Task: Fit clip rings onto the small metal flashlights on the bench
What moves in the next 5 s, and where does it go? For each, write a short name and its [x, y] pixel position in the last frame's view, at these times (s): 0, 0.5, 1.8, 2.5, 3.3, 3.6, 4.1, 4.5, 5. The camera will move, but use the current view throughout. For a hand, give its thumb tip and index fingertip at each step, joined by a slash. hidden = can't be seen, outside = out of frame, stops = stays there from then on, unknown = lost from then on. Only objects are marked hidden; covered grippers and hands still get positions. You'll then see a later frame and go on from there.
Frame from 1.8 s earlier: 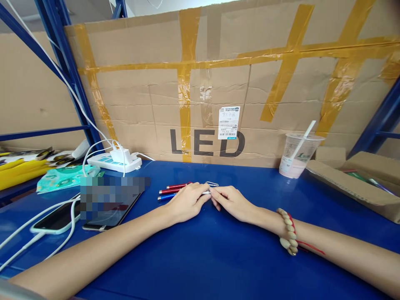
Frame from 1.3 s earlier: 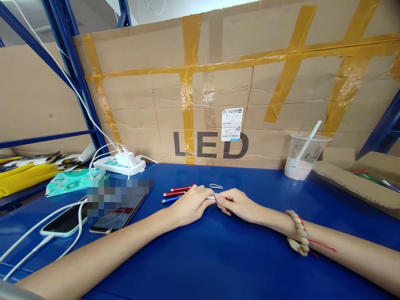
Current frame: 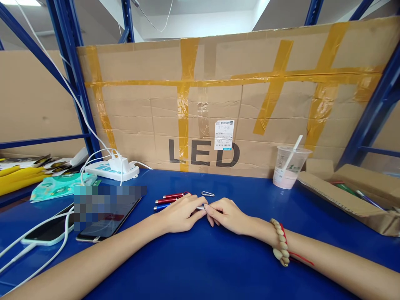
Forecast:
small silver flashlight: [200, 208] [201, 208] [200, 203] [197, 195] [197, 195] [199, 198] [199, 198] [200, 196] [201, 200]
left hand: [206, 210]/[204, 214] [207, 208]/[205, 215] [206, 205]/[208, 206] [197, 194]/[201, 196] [201, 196]/[203, 201] [200, 199]/[202, 205] [200, 199]/[205, 199] [202, 196]/[205, 200] [201, 202]/[203, 208]

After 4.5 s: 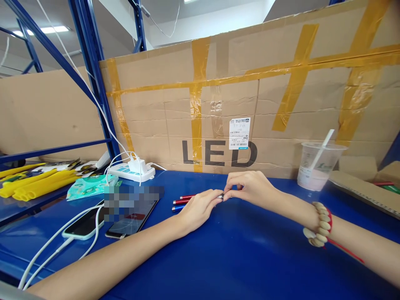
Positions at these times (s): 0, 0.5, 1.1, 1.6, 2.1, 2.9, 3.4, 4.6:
left hand: [221, 197]/[224, 202] [220, 203]/[222, 210] [221, 201]/[225, 203] [221, 202]/[226, 203] [217, 196]/[220, 196] [221, 200]/[221, 204] [222, 202]/[224, 204] [223, 204]/[226, 203]
right hand: [223, 195]/[227, 196] [229, 198]/[231, 202] [219, 201]/[229, 210] [218, 201]/[225, 213] [221, 195]/[223, 199] [221, 200]/[222, 200] [222, 203]/[223, 202] [222, 207]/[227, 204]

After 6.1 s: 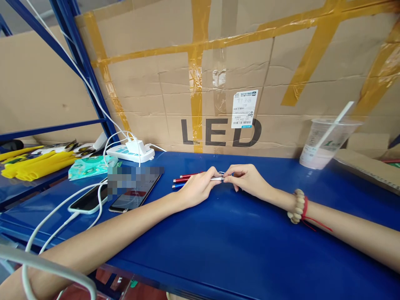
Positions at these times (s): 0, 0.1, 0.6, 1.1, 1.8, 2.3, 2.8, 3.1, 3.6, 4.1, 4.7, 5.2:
left hand: [219, 179]/[218, 181] [220, 180]/[218, 182] [220, 182]/[217, 185] [220, 179]/[217, 183] [218, 179]/[219, 181] [217, 173]/[217, 178] [215, 172]/[216, 178] [216, 174]/[217, 178] [218, 178]/[218, 180] [220, 182]/[216, 187] [221, 181]/[224, 180] [220, 178]/[223, 177]
right hand: [223, 178]/[224, 182] [224, 179]/[224, 184] [221, 179]/[233, 193] [221, 177]/[231, 192] [220, 173]/[227, 189] [221, 171]/[223, 174] [221, 173]/[218, 169] [222, 174]/[219, 171] [223, 175]/[222, 176] [222, 182]/[224, 184] [221, 182]/[227, 186] [221, 178]/[227, 185]

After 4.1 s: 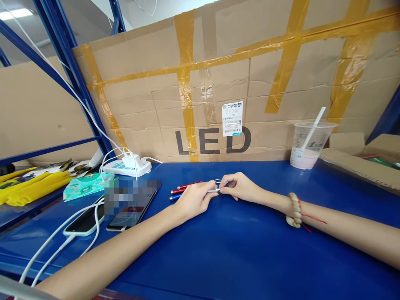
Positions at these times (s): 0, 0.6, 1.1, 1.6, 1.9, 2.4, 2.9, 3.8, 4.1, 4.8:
left hand: [216, 191]/[212, 196] [216, 190]/[220, 189] [215, 187]/[218, 186] [216, 188]/[218, 187] [218, 190]/[220, 188] [219, 192]/[220, 185] [219, 191]/[220, 191] [218, 196]/[217, 195] stops

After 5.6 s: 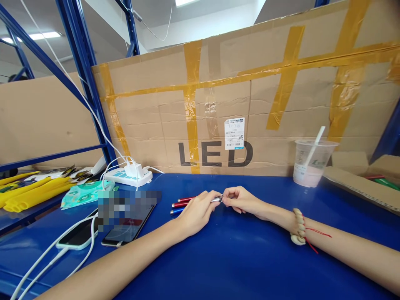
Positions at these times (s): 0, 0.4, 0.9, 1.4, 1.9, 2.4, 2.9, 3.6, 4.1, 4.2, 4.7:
left hand: [218, 201]/[223, 200] [219, 202]/[227, 199] [217, 202]/[223, 204] [217, 202]/[220, 206] [217, 201]/[219, 205] [218, 204]/[218, 208] [217, 206]/[213, 209] [219, 201]/[220, 203] stops
right hand: [219, 202]/[225, 205] [219, 202]/[227, 208] [219, 202]/[226, 211] [219, 201]/[223, 204] [218, 199]/[218, 200] [218, 203]/[222, 203] [218, 205]/[222, 208] [219, 197]/[225, 209] stops

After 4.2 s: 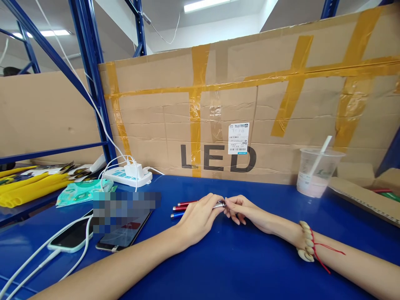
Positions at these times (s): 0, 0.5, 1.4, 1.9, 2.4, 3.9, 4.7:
right hand: [223, 199]/[227, 216] [224, 200]/[229, 214] [222, 208]/[229, 222] [222, 204]/[225, 204] [223, 204]/[219, 201] [221, 205]/[222, 208] [222, 206]/[223, 210]

